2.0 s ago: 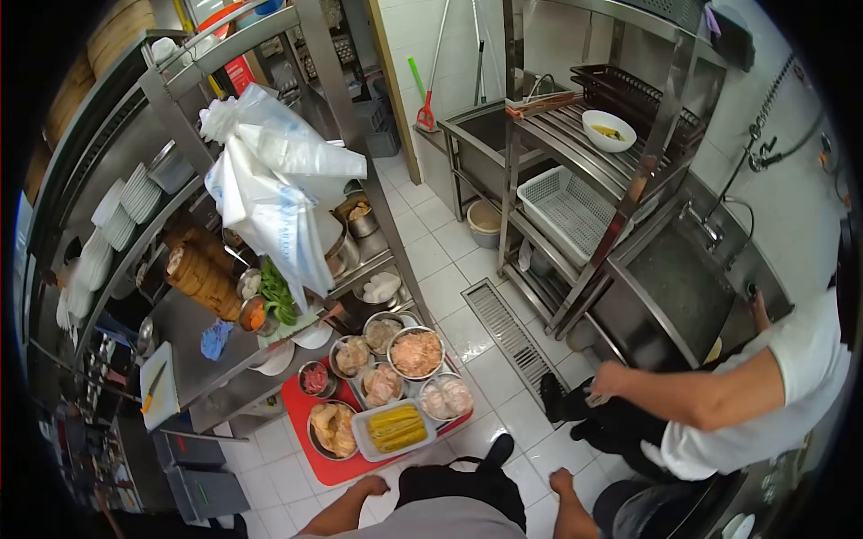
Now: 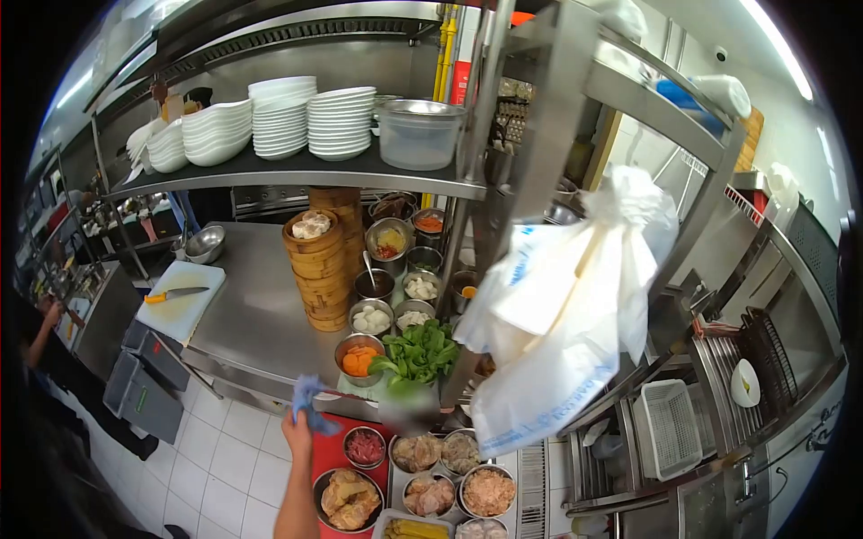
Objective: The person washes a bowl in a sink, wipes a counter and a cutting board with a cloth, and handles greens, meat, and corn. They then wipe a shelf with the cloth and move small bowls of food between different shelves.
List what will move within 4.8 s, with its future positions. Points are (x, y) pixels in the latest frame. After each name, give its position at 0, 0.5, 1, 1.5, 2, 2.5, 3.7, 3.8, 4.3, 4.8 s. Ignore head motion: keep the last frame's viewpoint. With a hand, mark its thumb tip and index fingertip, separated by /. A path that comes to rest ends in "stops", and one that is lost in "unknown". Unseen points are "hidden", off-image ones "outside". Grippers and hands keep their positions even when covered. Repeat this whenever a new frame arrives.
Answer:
blue cloth: hidden (551, 501) (604, 409) (543, 294) (538, 299) (529, 298) (529, 298) (529, 298) (540, 320) (525, 325)
small steel bowl of yellow food: (526, 335) (526, 335) (526, 335) (526, 335) (525, 338) (536, 337) (555, 328) (560, 322) (570, 312) (581, 317)
small steel bowl of wrapped pale food: hidden hidden (515, 297) (515, 297) (515, 297) (527, 292) (557, 309) (556, 319) (577, 323) (587, 327)

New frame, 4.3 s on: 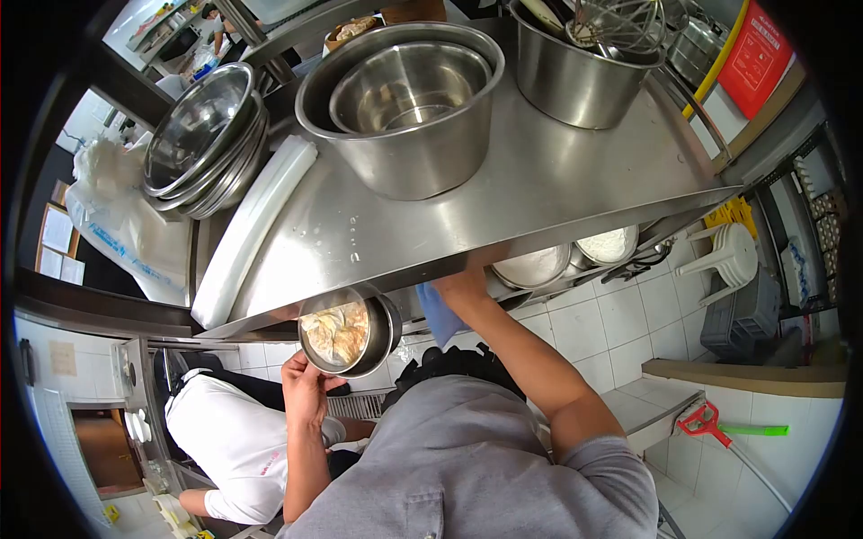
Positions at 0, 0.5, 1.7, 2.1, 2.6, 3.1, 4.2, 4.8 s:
blue cloth: (438, 311) (450, 300) (450, 273) (465, 277) (431, 282) (395, 287) hidden (438, 284)
small steel bowl of yellow food: (382, 330) (368, 348) (372, 348) (376, 351) (366, 354) (366, 367) (377, 335) (400, 325)
small steel bowl of wrapped pale food: (340, 331) (328, 345) (327, 342) (332, 342) (320, 352) (316, 360) (329, 331) (362, 316)
left hand: (323, 352)/(331, 351) (309, 367)/(316, 365) (307, 368)/(314, 368) (312, 367)/(320, 369) (302, 376)/(310, 375) (301, 388)/(309, 387) (312, 354)/(319, 361) (344, 337)/(352, 347)
right hand: (431, 269)/(433, 255) (433, 283)/(433, 273) (419, 274)/(418, 263) (429, 259)/(436, 248) (398, 266)/(401, 248) (351, 312)/(338, 307) (398, 250)/(391, 237) (415, 312)/(411, 304)

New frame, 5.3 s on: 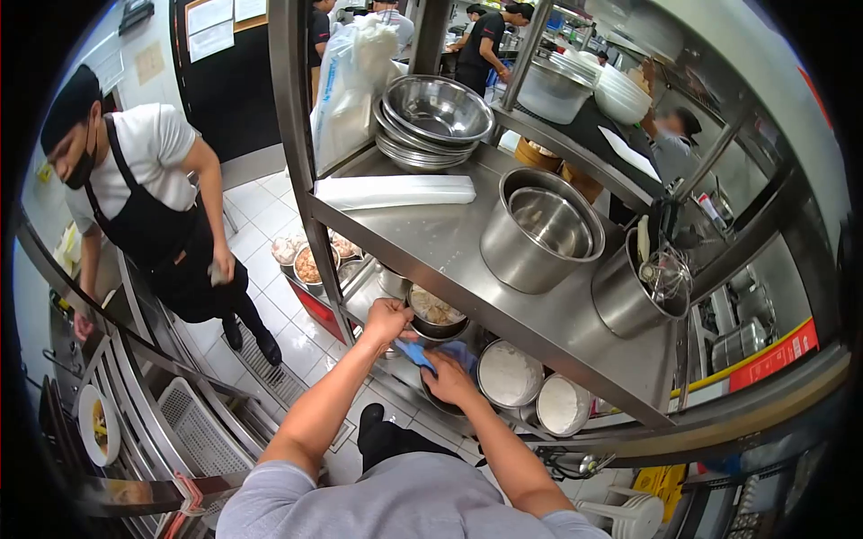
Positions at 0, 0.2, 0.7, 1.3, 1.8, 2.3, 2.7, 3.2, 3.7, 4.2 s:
blue cloth: (434, 354) (434, 353) (434, 353) (434, 353) (434, 353) (437, 354) (485, 389) (554, 514) (588, 503) (613, 422)
small steel bowl of yellow food: (440, 327) (417, 329) (389, 312) (387, 302) (386, 302) (390, 304) (393, 311) (403, 322) (470, 359) hidden
small steel bowl of wrapped pale food: (437, 306) (417, 302) (425, 298) (461, 318) (454, 319) (448, 320) (448, 320) (448, 320) hidden hidden
left hand: (411, 312)/(406, 320) (393, 314)/(385, 325) (378, 308)/(368, 314) (370, 306)/(361, 306) (366, 302)/(357, 305) (372, 302)/(364, 307) (375, 301)/(373, 291) (382, 298)/(385, 283) (538, 462)/(527, 462) (610, 416)/(603, 419)
right hand: (429, 368)/(430, 352) (445, 340)/(449, 340) (446, 306)/(445, 307) (476, 314)/(475, 314) (463, 329)/(464, 330) (449, 351)/(454, 346) (497, 393)/(500, 393) (565, 511)/(558, 513) (597, 500)/(594, 500) (626, 427)/(632, 417)

